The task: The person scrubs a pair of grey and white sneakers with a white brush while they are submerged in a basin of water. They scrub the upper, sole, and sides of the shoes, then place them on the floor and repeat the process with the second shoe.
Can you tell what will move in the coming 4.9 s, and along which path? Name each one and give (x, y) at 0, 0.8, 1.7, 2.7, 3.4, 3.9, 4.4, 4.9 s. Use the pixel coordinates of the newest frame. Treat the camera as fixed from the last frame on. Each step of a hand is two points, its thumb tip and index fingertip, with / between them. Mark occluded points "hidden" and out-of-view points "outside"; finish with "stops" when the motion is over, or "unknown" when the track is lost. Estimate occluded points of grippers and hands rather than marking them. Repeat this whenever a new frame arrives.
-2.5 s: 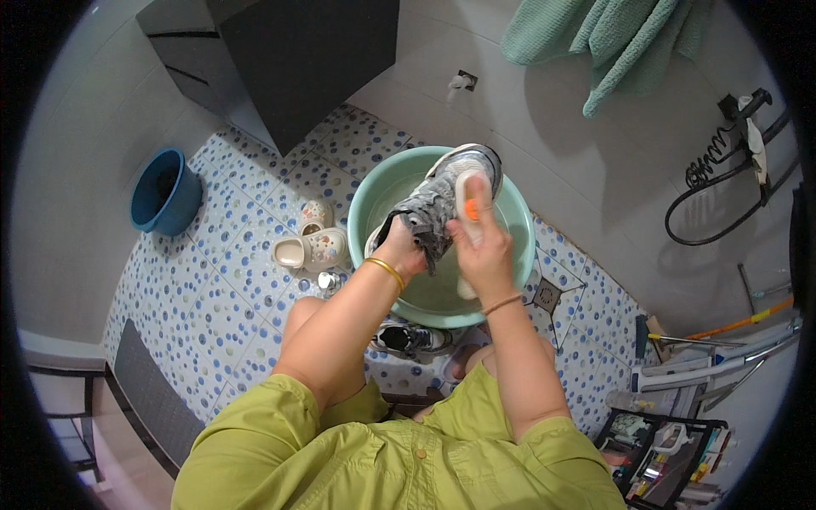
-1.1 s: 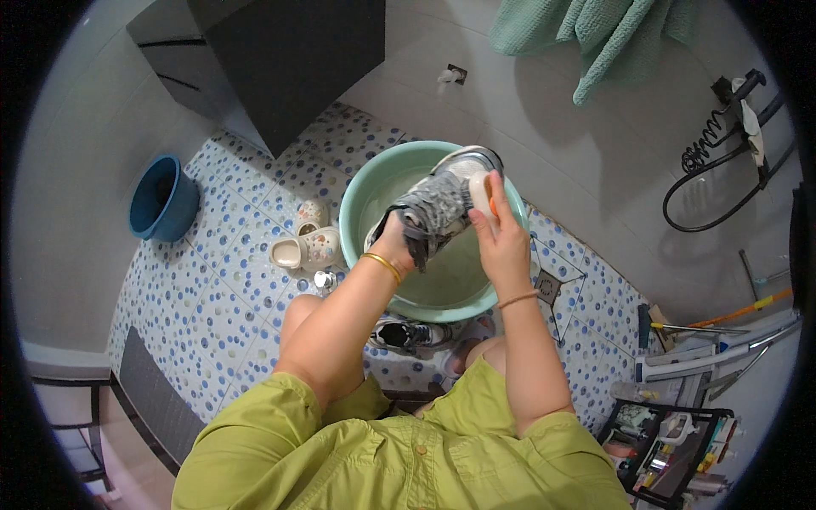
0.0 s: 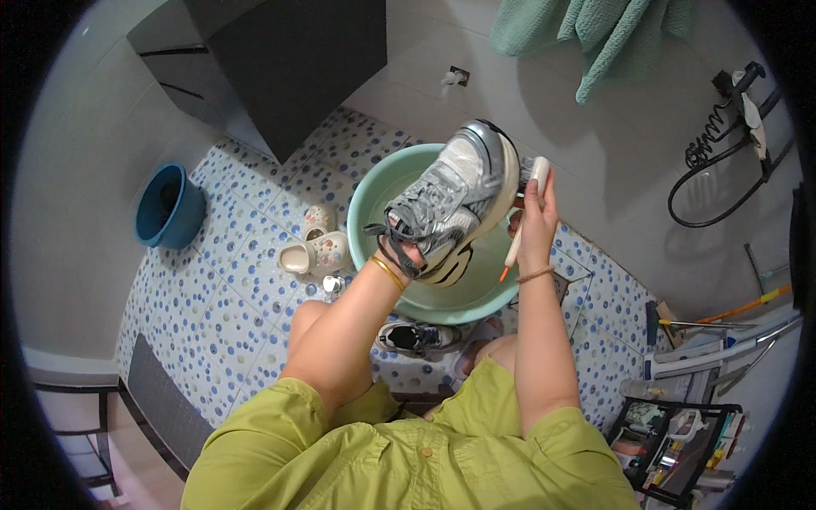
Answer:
grey and white sneaker: (454, 204) (433, 209) (425, 197) (402, 183) (395, 188) (399, 185) (423, 203) (448, 222)
white and orange scrub brush: (530, 201) (493, 204) (434, 255) (436, 208) (471, 233) (438, 212) (461, 199) (497, 178)
left hand: (451, 210)/(460, 185) (411, 185)/(435, 172) (418, 176)/(442, 170) (408, 171)/(435, 165) (379, 157)/(403, 149) (407, 168)/(429, 158) unknown
right hand: (527, 181)/(538, 168) (488, 211)/(514, 176) (430, 272)/(449, 223) (437, 232)/(457, 185) (475, 249)/(481, 221) (442, 235)/(458, 193) (460, 216)/(478, 178) (495, 190)/(516, 156)

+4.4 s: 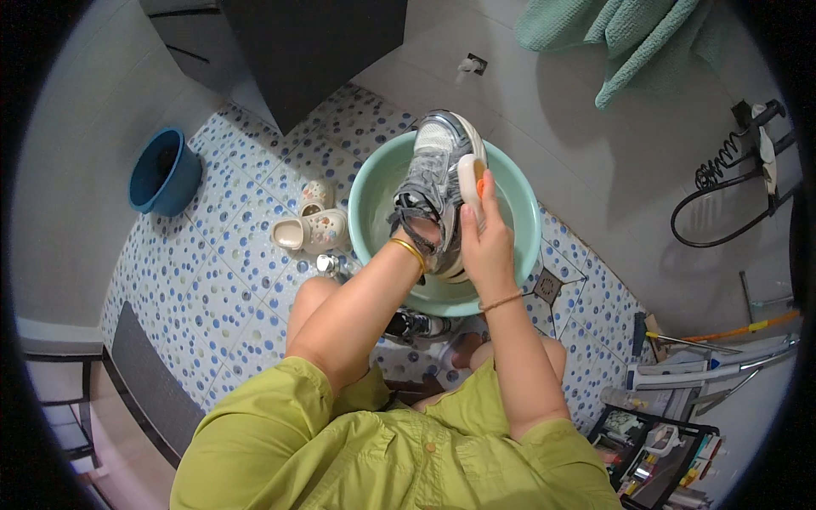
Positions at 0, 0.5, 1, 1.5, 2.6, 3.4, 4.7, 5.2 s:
grey and white sneaker: (430, 189) (454, 211) (452, 209) (458, 205) (423, 171) (451, 190) (406, 218) (453, 194)
white and orange scrub brush: (472, 189) (510, 172) (506, 190) (491, 223) (480, 254) (531, 218) (490, 155) (469, 165)
right hand: (469, 207)/(491, 169) (507, 184)/(532, 152) (497, 217)/(527, 176) (484, 249)/(514, 203) (472, 220)/(450, 228) (524, 205)/(503, 214) (493, 194)/(513, 149) (480, 207)/(498, 153)

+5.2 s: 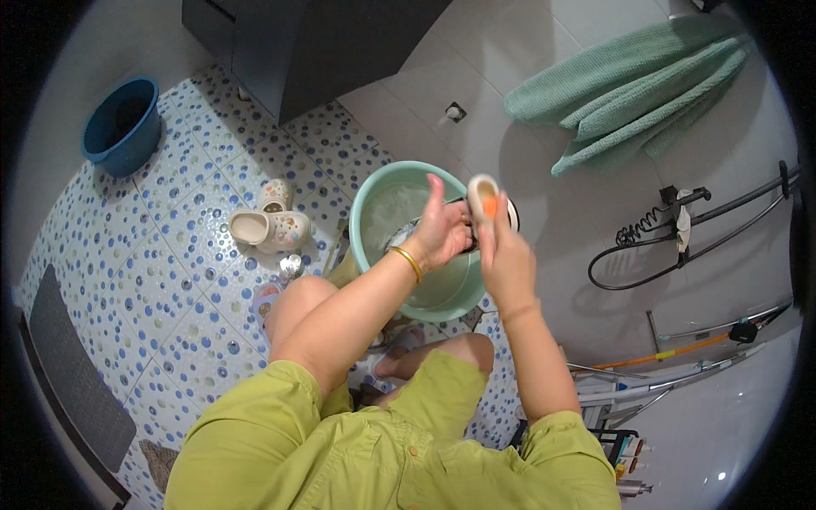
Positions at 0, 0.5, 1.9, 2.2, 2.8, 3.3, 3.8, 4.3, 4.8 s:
grey and white sneaker: (462, 222) (487, 212) (445, 240) (427, 241) (417, 226) (409, 221) (410, 218) (413, 226) (425, 239)
white and orange scrub brush: (483, 204) (539, 204) (476, 239) (459, 244) (444, 237) (432, 232) (440, 242) (433, 224) (449, 217)
left hand: (432, 175)/(497, 207) (431, 159)/(501, 198) (459, 234)/(453, 233) (423, 277)/(418, 267) (413, 260)/(400, 257) (408, 265)/(404, 263) (407, 213)/(416, 215) (400, 204)/(418, 208) (417, 212)/(434, 219)
right hand: (486, 235)/(506, 201) (528, 224)/(551, 200) (481, 230)/(460, 234) (448, 238)/(450, 247) (421, 239)/(435, 245) (415, 255)/(431, 245) (429, 241)/(431, 245) (432, 243)/(444, 221) (445, 233)/(455, 214)

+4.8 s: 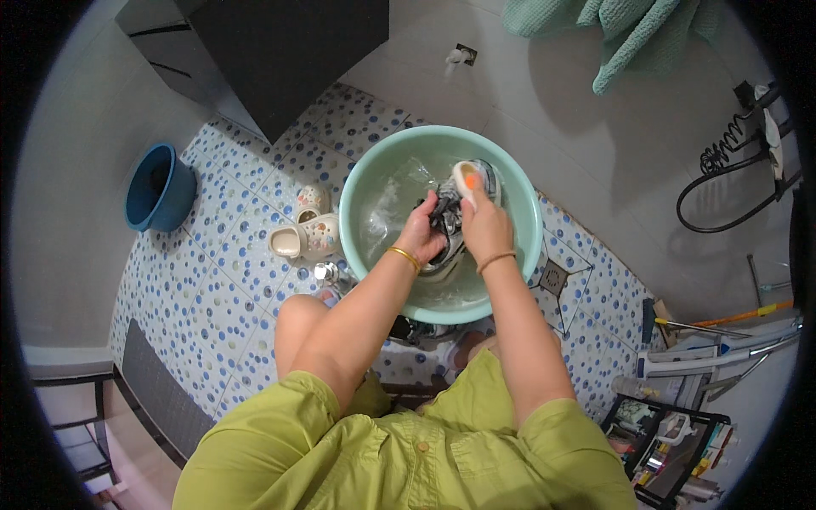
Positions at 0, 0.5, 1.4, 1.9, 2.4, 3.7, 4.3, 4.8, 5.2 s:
grey and white sneaker: (450, 217) (440, 202) (436, 204) (438, 200) (441, 189) (442, 199) (444, 221) (445, 220) (438, 237)
white and orange scrub brush: (468, 184) (503, 220) (475, 190) (482, 180) (489, 169) (474, 234) (486, 202) (496, 204) (488, 203)
left hand: (431, 187)/(457, 189) (449, 205)/(449, 210) (448, 219)/(445, 222) (443, 210)/(442, 211) (443, 206)/(447, 197) (427, 190)/(439, 192) (431, 195)/(440, 202) (440, 198)/(444, 207) (448, 232)/(431, 230)
right hand: (467, 206)/(477, 178) (504, 230)/(514, 203) (468, 210)/(482, 182) (485, 235)/(493, 214) (488, 186)/(509, 160) (478, 236)/(487, 210) (487, 223)/(492, 188) (505, 220)/(515, 185) (491, 216)/(495, 192)

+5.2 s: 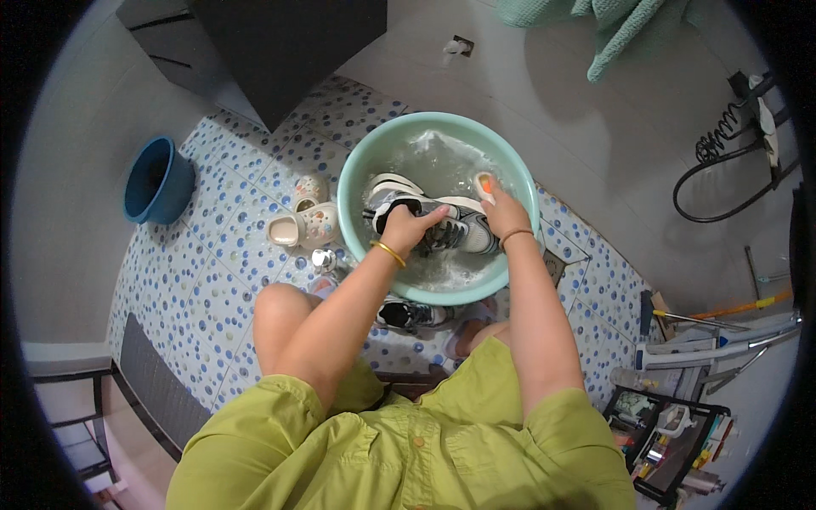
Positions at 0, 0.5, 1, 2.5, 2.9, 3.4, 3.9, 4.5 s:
grey and white sneaker: (436, 221) (428, 224) (433, 224) (435, 213) (443, 215) (442, 199) (448, 196) (426, 200)
white and orange scrub brush: (486, 189) (454, 182) (429, 191) (476, 174) (489, 175) (483, 194) (504, 184) (484, 194)
left hand: (446, 215)/(428, 214) (422, 224)/(418, 208) (432, 233)/(431, 214) (425, 225)/(423, 208) (434, 213)/(430, 214) (434, 191)/(445, 194) (425, 186)/(435, 186) (445, 231)/(454, 222)
right hand: (488, 201)/(492, 178) (462, 196)/(461, 183) (428, 201)/(424, 174) (473, 181)/(480, 161) (489, 191)/(498, 167) (479, 215)/(485, 181) (492, 198)/(506, 169) (476, 194)/(502, 171)

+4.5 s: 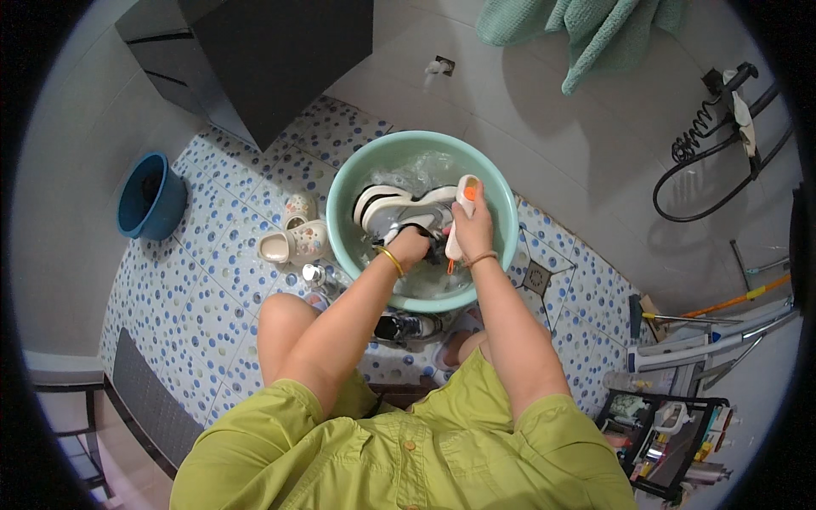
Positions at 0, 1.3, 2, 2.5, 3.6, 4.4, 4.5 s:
grey and white sneaker: (411, 214) (424, 202) (424, 210) (419, 215) (419, 218) (417, 217) (425, 223)
white and orange scrub brush: (465, 207) (447, 178) (478, 216) (441, 188) (433, 198) (432, 217) (445, 214)
left hand: (429, 243)/(438, 235) (415, 203)/(435, 196) (392, 193)/(407, 180) (398, 194)/(412, 183) (395, 204)/(405, 191) (398, 199)/(407, 189) (409, 220)/(413, 219)
right hand: (457, 207)/(482, 184) (450, 197)/(454, 167) (471, 221)/(478, 204) (437, 208)/(440, 180) (434, 223)/(434, 192) (433, 232)/(437, 202) (446, 225)/(453, 197)

